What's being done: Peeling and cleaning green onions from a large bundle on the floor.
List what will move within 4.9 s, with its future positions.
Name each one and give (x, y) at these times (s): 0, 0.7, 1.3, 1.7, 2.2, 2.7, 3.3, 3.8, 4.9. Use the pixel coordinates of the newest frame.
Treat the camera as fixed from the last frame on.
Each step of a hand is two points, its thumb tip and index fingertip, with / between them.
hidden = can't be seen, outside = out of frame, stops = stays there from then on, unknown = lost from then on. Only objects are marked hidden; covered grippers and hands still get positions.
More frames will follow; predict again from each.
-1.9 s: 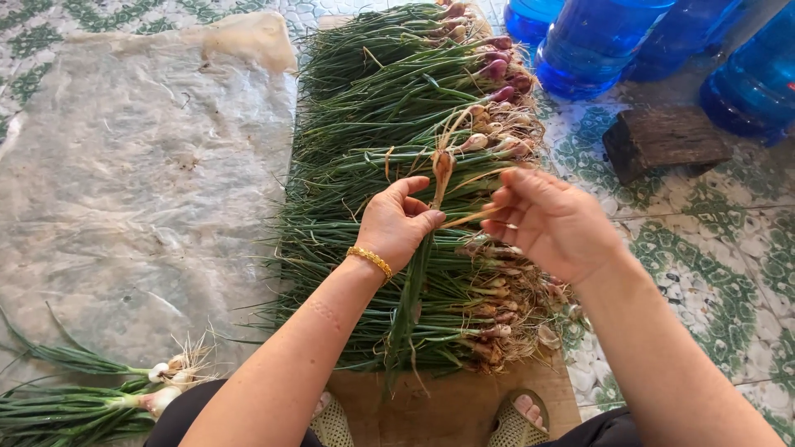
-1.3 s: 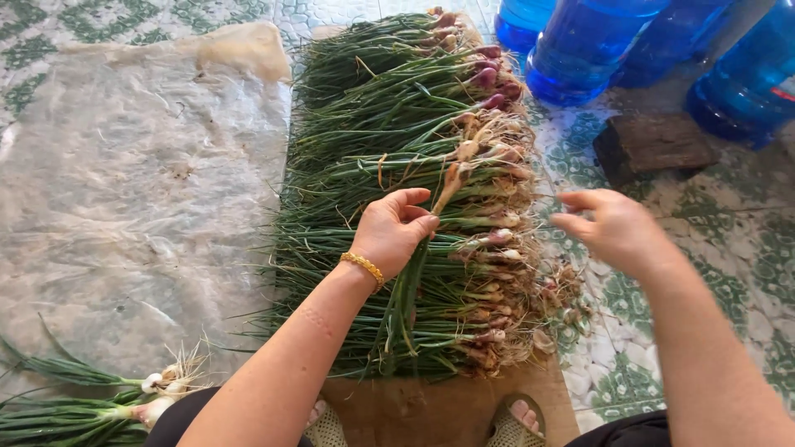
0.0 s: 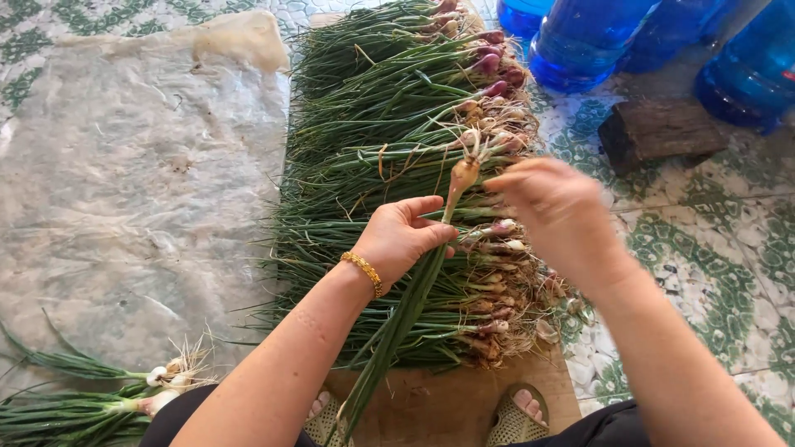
green onion with white bulb: (440, 236) (443, 239) (449, 237) (442, 225) (430, 223) (439, 232) (440, 223) (434, 219) (442, 227)
left hand: (448, 236)/(441, 202) (449, 250)/(432, 202) (456, 249)/(445, 203) (451, 230)/(434, 197) (435, 230)/(432, 198) (447, 239)/(455, 191) (453, 231)/(449, 210) stops
right hand: (511, 194)/(499, 182) (499, 175)/(497, 183) (463, 224)/(477, 231) (535, 172)/(526, 167) (573, 167)/(563, 153) (469, 222)/(477, 231) (533, 166)/(524, 164) (586, 150)/(589, 140) (519, 185)/(514, 186)

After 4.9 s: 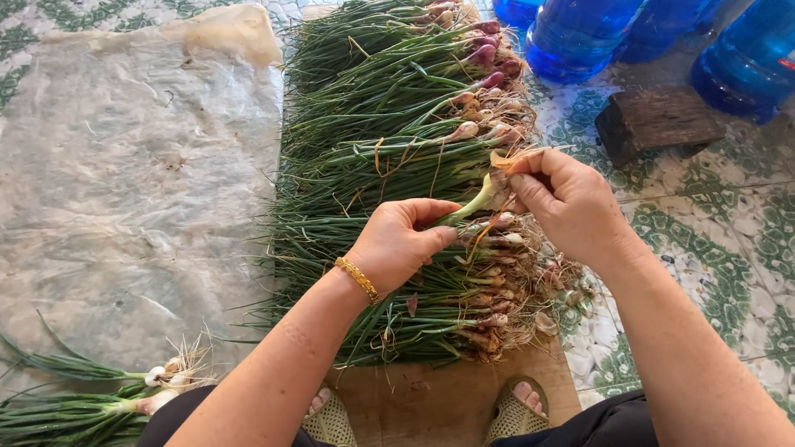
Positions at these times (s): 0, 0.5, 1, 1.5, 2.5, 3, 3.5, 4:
green onion with white bulb: (441, 223) (446, 225) (447, 227) (450, 232) (396, 197) (365, 159) (396, 179) (407, 185)
left hand: (451, 235)/(453, 211) (453, 234)/(454, 218) (453, 237)/(458, 224) (451, 241)/(458, 227) (400, 174)/(414, 169) (354, 128)/(380, 114) (377, 149)/(403, 135) (403, 161)/(418, 155)
right hand: (518, 181)/(513, 182) (481, 198)/(490, 196) (488, 210)/(488, 169) (545, 162)/(548, 167) (578, 191)/(578, 164) (557, 193)/(553, 162) (433, 228)/(423, 228) (477, 200)/(468, 200)

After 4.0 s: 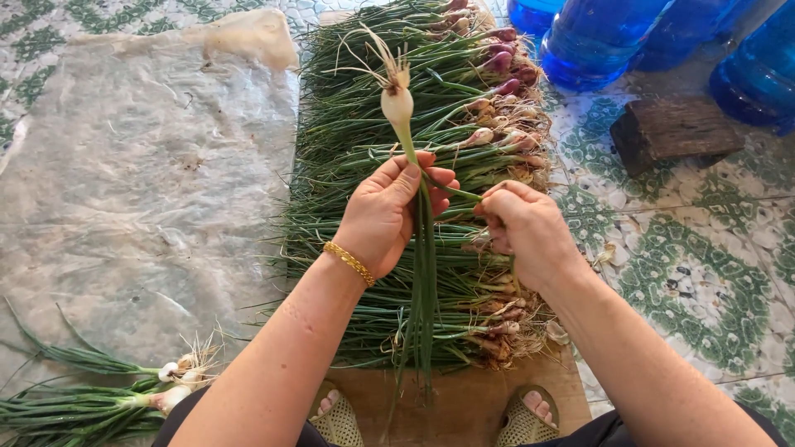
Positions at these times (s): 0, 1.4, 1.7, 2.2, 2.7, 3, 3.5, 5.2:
green onion with white bulb: (417, 186) (221, 135) (65, 173) (125, 375) (124, 392) stops
green onion with pinkish-white bulb: hidden hidden hidden hidden (451, 195) (493, 189) (480, 220) (424, 208)
left hand: (413, 162)/(428, 156) (239, 78)/(253, 61) (88, 184)/(100, 175) (154, 381)/(157, 372) (158, 286)/(153, 253) (421, 209)/(413, 147) (480, 246)/(468, 219) (436, 227)/(422, 211)
right hand: (487, 202)/(478, 202) (605, 201)/(623, 183) (538, 213)/(532, 205) (522, 227)/(517, 221) (526, 190)/(522, 147) (558, 196)/(557, 129) (524, 176)/(544, 161) (590, 221)/(623, 242)

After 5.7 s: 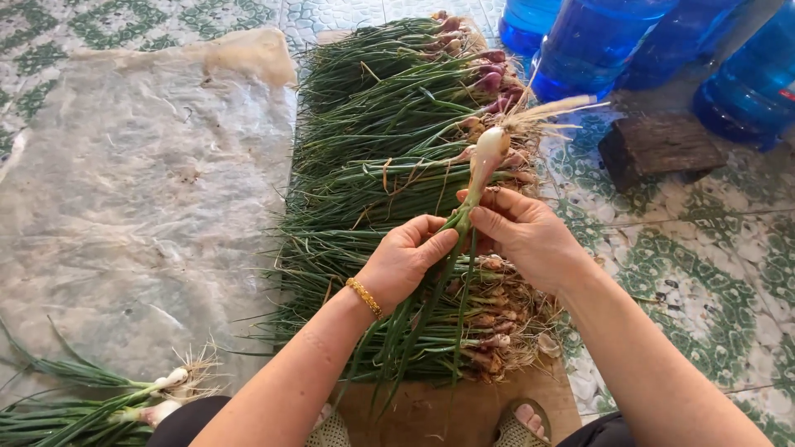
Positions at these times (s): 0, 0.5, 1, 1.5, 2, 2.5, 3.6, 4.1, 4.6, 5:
green onion with pinkish-white bulb: (457, 223) (450, 232) (436, 222) (450, 227) (404, 215) (408, 219) (371, 181) (415, 210) (445, 237) (442, 238)
left hand: (459, 233)/(457, 231) (459, 256)/(446, 230) (426, 232)/(436, 219) (442, 236)/(449, 221) (403, 197)/(410, 190) (408, 206)/(421, 206) (349, 149)/(370, 133) (423, 205)/(423, 191) (458, 248)/(443, 227) (455, 247)/(456, 196)
right hand: (470, 208)/(462, 204) (466, 209)/(468, 205) (488, 213)/(481, 232) (471, 209)/(473, 213) (473, 251)/(462, 262) (621, 262)/(635, 233) (431, 241)/(418, 237) (471, 207)/(466, 198) (462, 200)/(471, 196) (491, 197)/(494, 185)

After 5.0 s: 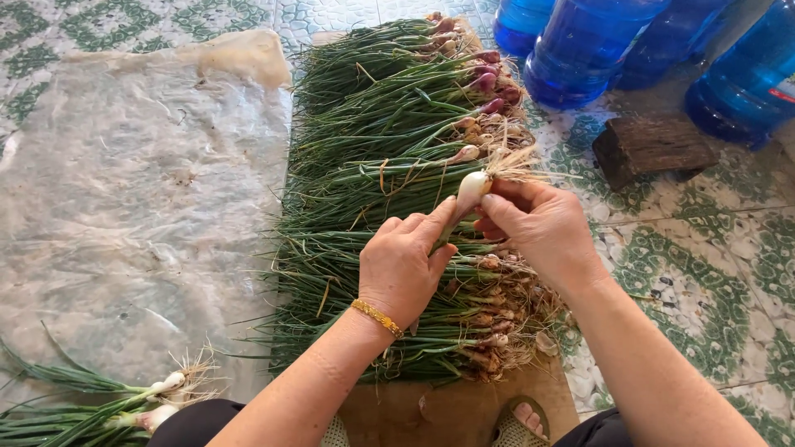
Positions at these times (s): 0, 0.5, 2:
right hand: (487, 197)/(491, 185) (486, 193)/(489, 190) (516, 191)/(515, 188)

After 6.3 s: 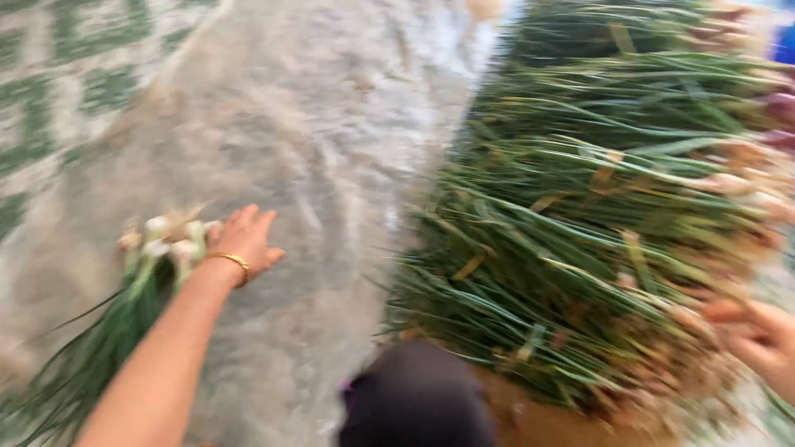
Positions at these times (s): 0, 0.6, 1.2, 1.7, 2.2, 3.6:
green onion with small pale bulb: hidden (657, 337) (724, 362) outside outside (781, 415)
left hand: (281, 253)/(272, 212) (690, 340)/(674, 337) (726, 356)/(721, 346) outside outside outside
right hand: (726, 336)/(712, 314) outside outside outside outside outside

